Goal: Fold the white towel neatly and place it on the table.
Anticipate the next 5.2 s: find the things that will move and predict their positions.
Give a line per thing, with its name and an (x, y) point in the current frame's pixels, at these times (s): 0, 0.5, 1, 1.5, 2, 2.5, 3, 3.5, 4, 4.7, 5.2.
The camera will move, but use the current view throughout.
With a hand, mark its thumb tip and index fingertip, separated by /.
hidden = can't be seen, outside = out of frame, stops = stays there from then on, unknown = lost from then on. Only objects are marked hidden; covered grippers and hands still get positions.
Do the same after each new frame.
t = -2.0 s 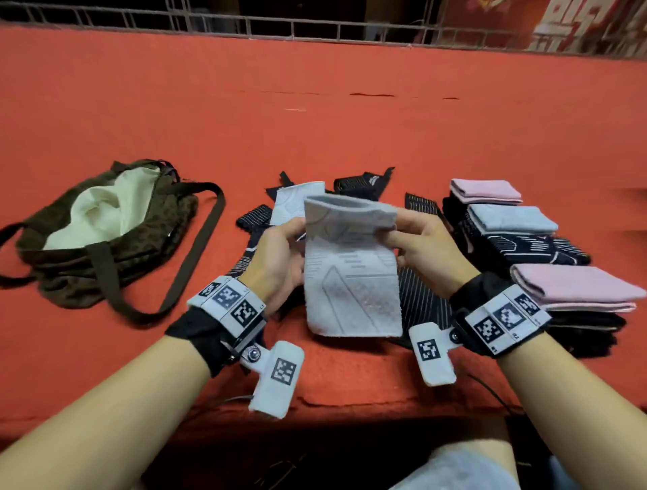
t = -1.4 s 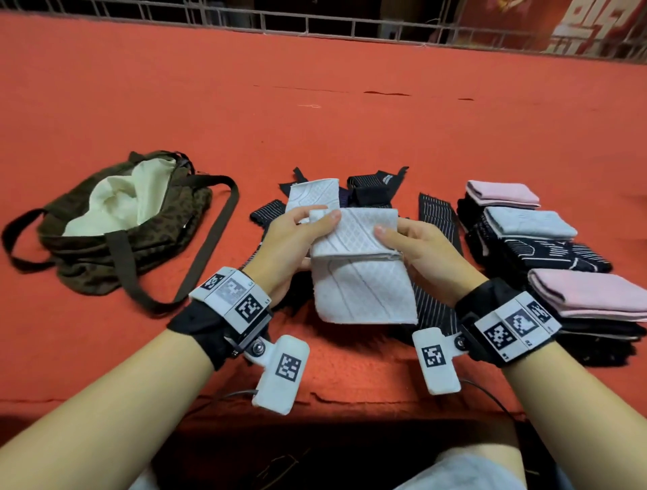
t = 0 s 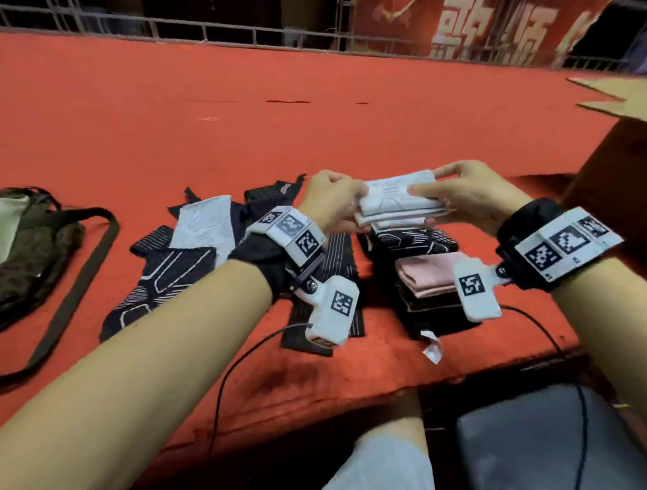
white patterned towel: (398, 196) (407, 225) (419, 227) stops
white patterned towel: (205, 227) (205, 227) (205, 227) (205, 227) (199, 220) (162, 137) (214, 291) (156, 274) stops
dark blue towel with purple pattern: (239, 217) (239, 217) (239, 217) (239, 217) (177, 173) (133, 22) (275, 277) (249, 260) (224, 322) (232, 340) (234, 332)
left hand: (367, 192)/(356, 186) (392, 236)/(383, 225) (332, 206)/(333, 208) (189, 193)/(185, 199) (185, 209)/(177, 207) (155, 116)/(155, 114) (188, 260)/(190, 263) (219, 219)/(231, 237) (192, 295)/(206, 275) (200, 317)/(213, 290) (212, 287)/(217, 288)
right hand: (408, 193)/(418, 185) (438, 239)/(437, 233) (395, 194)/(391, 190) (228, 209)/(246, 209) (213, 208)/(206, 196) (194, 113)/(196, 97) (291, 261)/(300, 240) (260, 254)/(247, 229) (242, 303)/(232, 297) (256, 290)/(243, 288) (244, 281)/(238, 297)

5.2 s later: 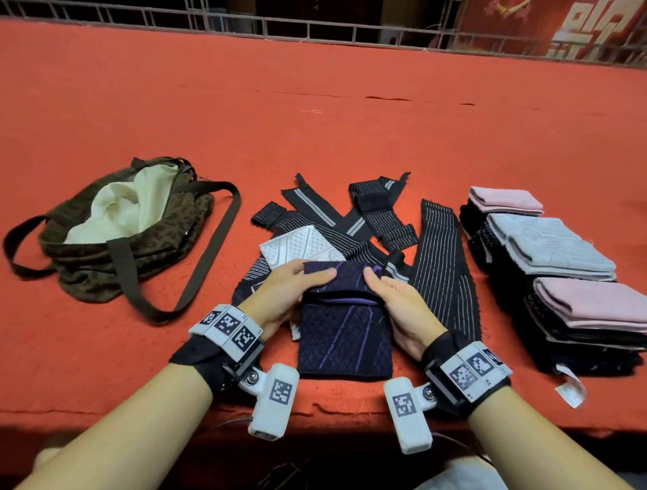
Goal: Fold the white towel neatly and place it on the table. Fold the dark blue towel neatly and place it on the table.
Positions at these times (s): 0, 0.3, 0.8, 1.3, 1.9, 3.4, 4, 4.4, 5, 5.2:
white patterned towel: (298, 248) (298, 248) (298, 248) (298, 248) (298, 248) (298, 248) (314, 258) (339, 257) (349, 265) (346, 280)
dark blue towel with purple pattern: (345, 318) (342, 310) (349, 299) (346, 297) (447, 237) (600, 294) stops
left hand: (332, 270)/(332, 272) (327, 264)/(327, 262) (319, 290)/(333, 273) (327, 280)/(335, 272) (423, 225)/(399, 214) (383, 228)/(387, 230) (302, 235)/(289, 260) (312, 225)/(311, 234) (318, 228)/(327, 236) (301, 203)/(344, 248)
right hand: (362, 270)/(349, 285) (356, 287)/(345, 279) (365, 299)/(358, 277) (386, 276)/(364, 276) (473, 232)/(481, 211) (397, 250)/(391, 245) (325, 239)/(318, 235) (369, 243)/(353, 222) (374, 253)/(361, 236) (374, 258)/(363, 251)

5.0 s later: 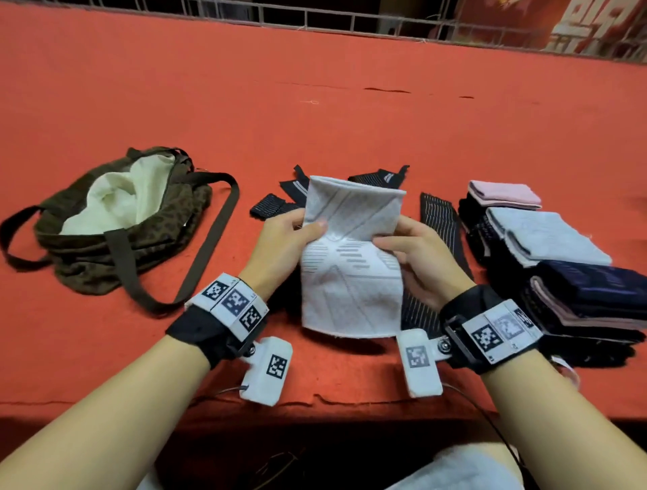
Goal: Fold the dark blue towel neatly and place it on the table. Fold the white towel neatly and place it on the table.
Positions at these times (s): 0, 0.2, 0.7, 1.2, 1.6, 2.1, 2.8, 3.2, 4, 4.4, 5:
white patterned towel: (351, 258) (348, 273) (346, 271) (344, 258) (352, 261) (441, 158) (549, 202) (538, 218) stops
black towel with white lines: (287, 299) (287, 299) (287, 299) (287, 299) (287, 299) (287, 299) (287, 299) (287, 299) (287, 299) (273, 266) (263, 245)
left hand: (319, 221)/(328, 229) (303, 195)/(345, 241) (328, 231)/(336, 231) (297, 203)/(329, 229) (337, 240)/(344, 245) (409, 139)/(407, 147) (516, 201)/(507, 189) (505, 224)/(499, 213) (377, 159)/(374, 166) (286, 279)/(279, 271) (252, 245)/(234, 221)
right hand: (374, 246)/(362, 229) (375, 251)/(364, 244) (362, 243)/(353, 236) (365, 252)/(357, 233) (384, 254)/(364, 234) (464, 149)/(457, 151) (572, 212)/(571, 200) (552, 233)/(552, 229) (403, 169)/(400, 170) (280, 266)/(298, 257) (299, 253)/(303, 231)

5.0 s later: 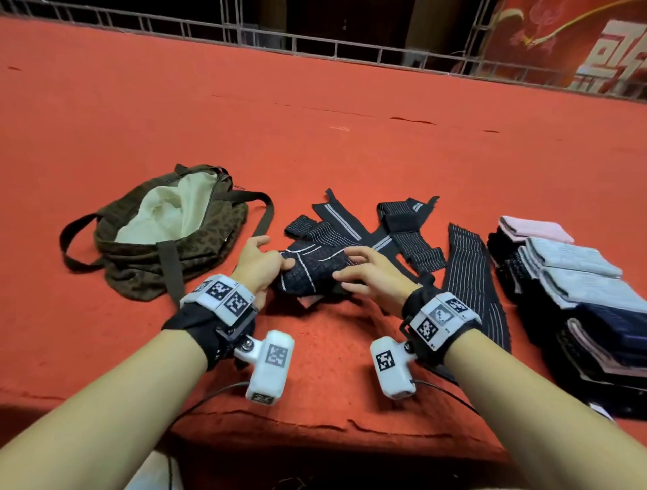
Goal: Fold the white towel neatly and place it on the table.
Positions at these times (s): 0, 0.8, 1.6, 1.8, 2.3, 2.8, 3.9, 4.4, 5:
black towel with white lines: (311, 269) (295, 254) (284, 280) (276, 273) (290, 296) (298, 296) (292, 294) (331, 269) (337, 325)
black strap with grey stripes: (381, 243) (381, 243) (343, 261) (330, 268) (337, 271) (339, 266) (362, 249) stops
left hand: (289, 265)/(273, 240) (283, 253)/(288, 246) (301, 284)/(294, 284) (285, 261)/(282, 271) (302, 281)/(311, 269) (303, 271)/(296, 266) (304, 264)/(304, 270) (313, 254)/(339, 252) (303, 294)/(323, 294)
right hand: (334, 276)/(337, 255) (326, 269)/(322, 268) (319, 307)/(310, 286) (314, 281)/(335, 297) (326, 277)/(330, 270) (320, 275)/(335, 292) (399, 246)/(386, 249) (359, 256)/(347, 261) (365, 314)/(350, 299)

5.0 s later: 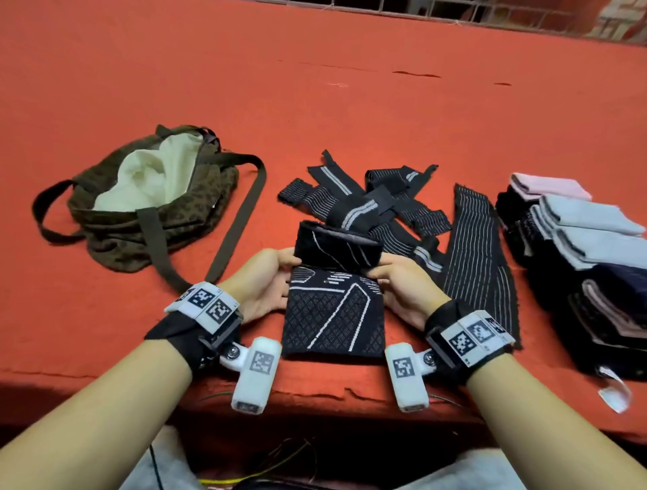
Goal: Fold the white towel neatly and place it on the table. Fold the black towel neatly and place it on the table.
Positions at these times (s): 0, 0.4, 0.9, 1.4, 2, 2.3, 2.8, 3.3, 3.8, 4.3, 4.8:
black towel with white lines: (336, 293) (332, 303) (328, 288) (343, 273) (337, 286) (383, 209) (602, 105) (561, 180) (555, 188) (560, 185) (560, 185)
left hand: (297, 261)/(319, 260) (318, 272)/(326, 272) (315, 275)/(321, 264) (297, 253)/(316, 263) (319, 268)/(317, 264) (357, 206)/(354, 184) (568, 109)/(564, 101) (531, 179)/(528, 169) (539, 185)/(535, 182) (541, 144)/(531, 150) (350, 199)/(349, 204)
right hand: (364, 281)/(347, 266) (362, 250)/(346, 261) (348, 259)/(338, 263) (371, 282)/(354, 261) (356, 280)/(352, 264) (405, 203)/(408, 181) (622, 104)/(633, 90) (569, 188)/(571, 179) (577, 204)/(569, 189) (586, 159)/(582, 148) (382, 215)/(403, 220)

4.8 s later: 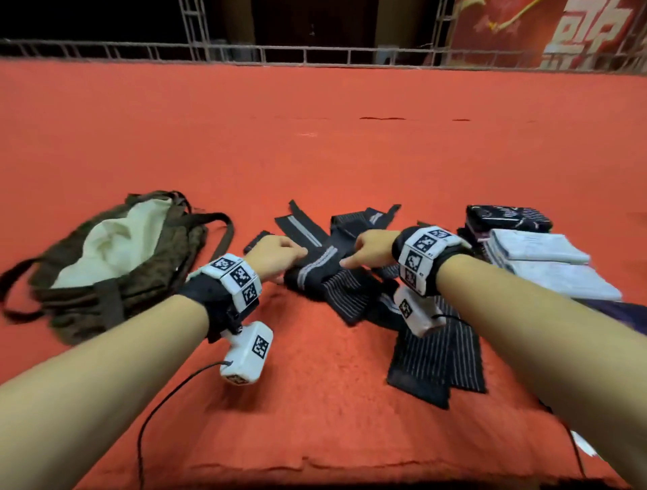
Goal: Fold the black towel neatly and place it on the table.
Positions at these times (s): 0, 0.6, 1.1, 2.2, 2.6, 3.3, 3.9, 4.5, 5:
long black pinstriped wrap: (437, 349) (437, 349) (358, 315) (335, 322) (361, 255) (331, 322) (314, 321) (309, 393) (306, 362)
black strap with grey stripes: (317, 265) (301, 242) (218, 246) (212, 256) stops
black strap with grey stripes: (303, 230) (326, 271) (285, 320) (220, 297) hidden hidden hidden hidden hidden
long black pinstriped wrap: (351, 227) (343, 233) (309, 265) (282, 247) stops
left hand: (305, 251)/(305, 256) (292, 225)/(281, 225) (287, 249)/(284, 234) (324, 278)/(324, 280) (293, 272)/(295, 279) (297, 242)/(295, 230) (274, 259)/(279, 238) (297, 307)/(315, 285) (301, 266)/(304, 272)
right hand: (338, 263)/(362, 264) (301, 271)/(304, 271) (377, 257)/(391, 265) (329, 269)/(319, 276) (398, 232)/(384, 219) (327, 330)/(324, 308) (333, 376)/(317, 376) (326, 371)/(338, 378) (327, 298)/(320, 279)

